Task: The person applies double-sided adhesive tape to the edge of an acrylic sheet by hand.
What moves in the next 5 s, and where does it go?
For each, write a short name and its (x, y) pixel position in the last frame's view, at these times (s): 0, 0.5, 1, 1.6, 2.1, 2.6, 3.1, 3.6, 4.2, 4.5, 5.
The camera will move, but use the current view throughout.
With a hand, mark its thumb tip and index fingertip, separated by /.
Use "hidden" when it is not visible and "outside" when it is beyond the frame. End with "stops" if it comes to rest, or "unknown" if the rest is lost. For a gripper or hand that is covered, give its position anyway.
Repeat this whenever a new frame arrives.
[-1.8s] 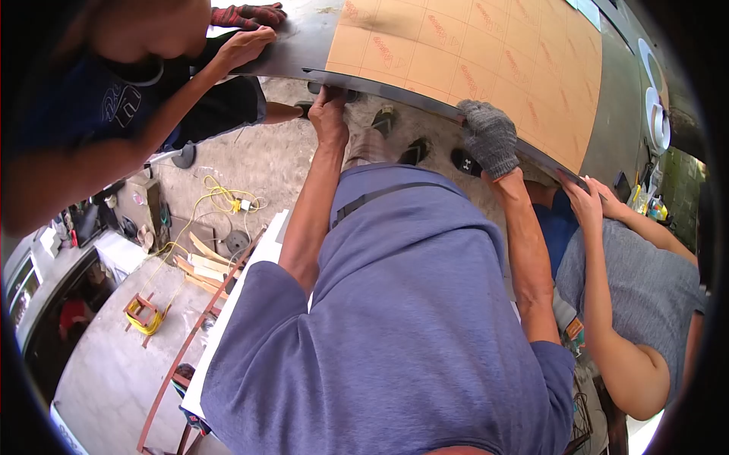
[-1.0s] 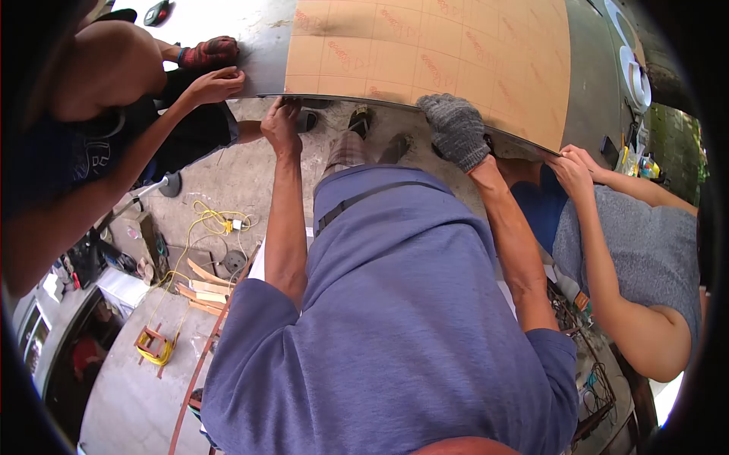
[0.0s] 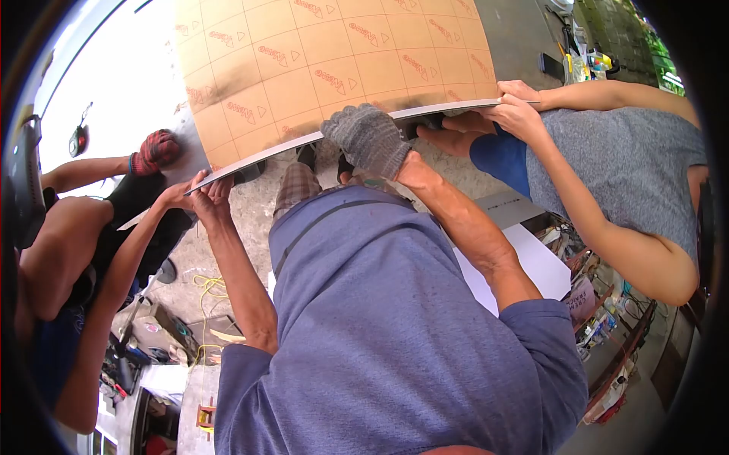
long pale blue-grey strip: (342, 127) (339, 128) (344, 127) (355, 126) (323, 139) (320, 137) (320, 137) (322, 138) (353, 134) (352, 134) (346, 131)
left hand: (201, 172)/(209, 173) (198, 171)/(207, 173) (194, 174)/(207, 170) (211, 184)/(210, 179) (206, 193)/(213, 184) (211, 190)/(211, 183) (208, 189)/(212, 181) (206, 185)/(211, 175) (214, 194)/(217, 183) (217, 193)/(219, 184) (232, 192)/(233, 182)

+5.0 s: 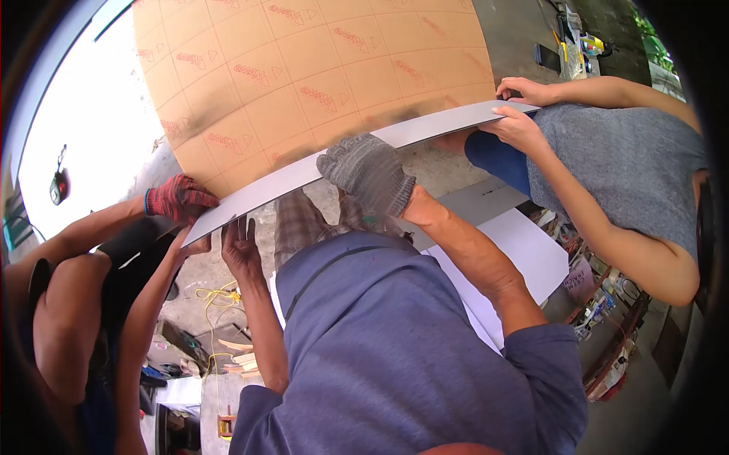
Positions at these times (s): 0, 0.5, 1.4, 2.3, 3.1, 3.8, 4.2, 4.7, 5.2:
long pale blue-grey strip: (342, 154) (334, 151) (320, 158) (342, 153) (359, 147) (358, 147) (361, 147) (363, 144) (351, 148)
left hand: (228, 225)/(227, 212) (240, 225)/(236, 209) (217, 231)/(210, 224) (214, 224)/(212, 213) (199, 237)/(210, 206) stops

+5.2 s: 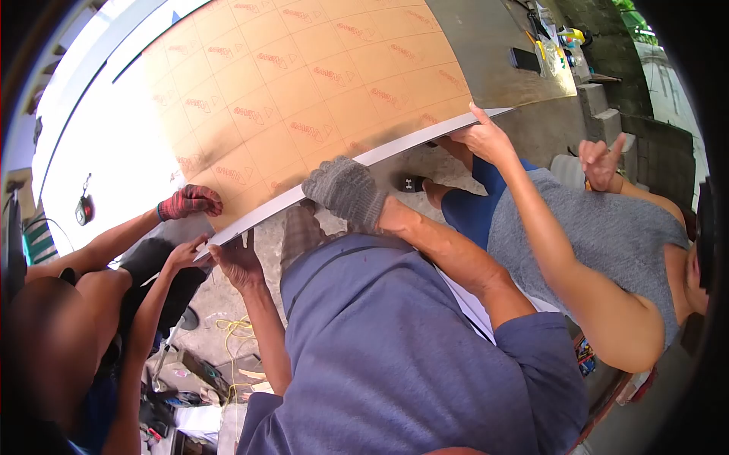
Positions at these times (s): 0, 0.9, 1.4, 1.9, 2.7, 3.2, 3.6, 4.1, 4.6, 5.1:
long pale blue-grey strip: (336, 173) (311, 176) (306, 181) (310, 184) (317, 179) (332, 179) stops
left hand: (208, 249)/(218, 225) (216, 245)/(217, 225) (217, 245)/(215, 226) (210, 238)/(212, 222) (214, 248)/(216, 228) (207, 255)/(186, 264) (247, 99)/(248, 94) (248, 95)/(252, 102) (245, 75)/(246, 83) (264, 58)/(266, 66)
right hand: (316, 196)/(316, 189) (326, 189)/(311, 182) (319, 192)/(307, 185) (320, 204)/(310, 180) (344, 193)/(335, 174) (346, 53)/(282, 83) (322, 45)/(255, 72) (298, 57)/(255, 77) (306, 54)/(263, 65) (321, 46)/(269, 55)

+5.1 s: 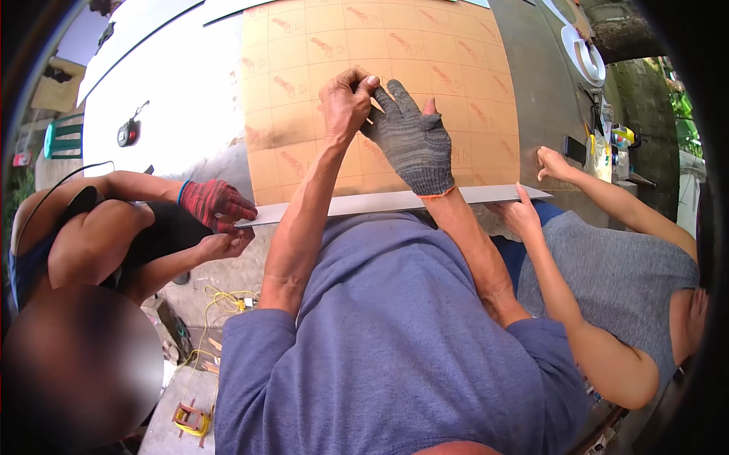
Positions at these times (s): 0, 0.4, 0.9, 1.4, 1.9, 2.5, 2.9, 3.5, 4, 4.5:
grey knit work glove: (412, 142) (401, 145) (407, 160) (402, 172) (399, 174) (397, 177) (389, 177) (377, 168) (284, 80) (373, 154)
left hand: (375, 79)/(372, 85) (355, 67)/(351, 73) (386, 101)/(380, 104) (383, 107)/(376, 112) (381, 110)/(382, 116) (375, 113)/(374, 121) (355, 104)/(357, 109) (330, 87)/(333, 92) (285, 47)/(290, 66) (365, 116)/(362, 113)
right hand: (434, 97)/(386, 82) (417, 104)/(376, 90) (423, 117)/(376, 106) (407, 129)/(380, 115) (403, 136)/(377, 123) (397, 142)/(372, 125) (381, 149)/(362, 129) (385, 173)/(364, 158) (414, 184)/(414, 152) (380, 152)/(375, 149)

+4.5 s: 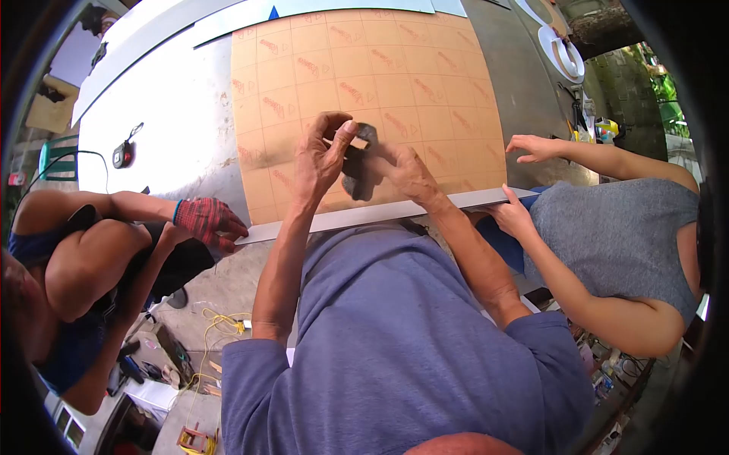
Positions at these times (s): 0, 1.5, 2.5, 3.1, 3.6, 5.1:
long pale blue-grey strip: (376, 213) (369, 191) (381, 179) stops
grey knit work glove: (362, 165) (492, 54) stops
left hand: (353, 122)/(350, 122) (279, 252)/(271, 245) (287, 278)/(287, 268) (271, 245)/(277, 238) (272, 246)/(280, 239) (300, 239)/(305, 233)
right hand: (369, 157)/(364, 156) (369, 187)/(364, 169) (390, 275)/(389, 278) (399, 224)/(398, 215) (370, 240)/(367, 245) (388, 131)/(390, 117)

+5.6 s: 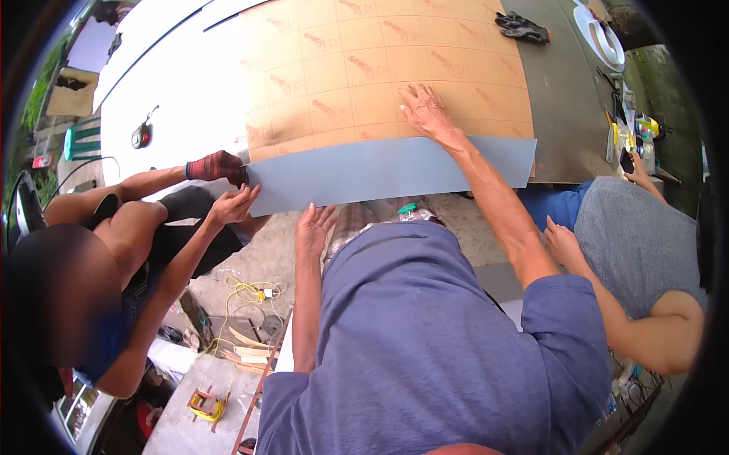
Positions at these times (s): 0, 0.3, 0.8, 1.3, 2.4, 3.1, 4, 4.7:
acrylic sheet with brown backing paper: (382, 74) (382, 74) (382, 74) (382, 74) (382, 74) (359, 53) (358, 50) (307, 63)
long pale blue-grey strip: (390, 168) (390, 168) (390, 168) (390, 168) (390, 168) (392, 149) (386, 160) (336, 172)
left hand: (310, 204)/(319, 199) (310, 202)/(319, 198) (310, 205)/(318, 196) (298, 210)/(301, 203) (251, 199)/(253, 195) (246, 140)/(234, 138) (235, 127)/(231, 137) (194, 157)/(193, 165)
right hand: (405, 107)/(402, 91) (415, 117)/(412, 99) (476, 132)/(480, 122) (481, 176)/(484, 172) (517, 124)/(520, 119) (526, 83)/(531, 86) (525, 97)/(527, 96) (479, 87)/(481, 88)

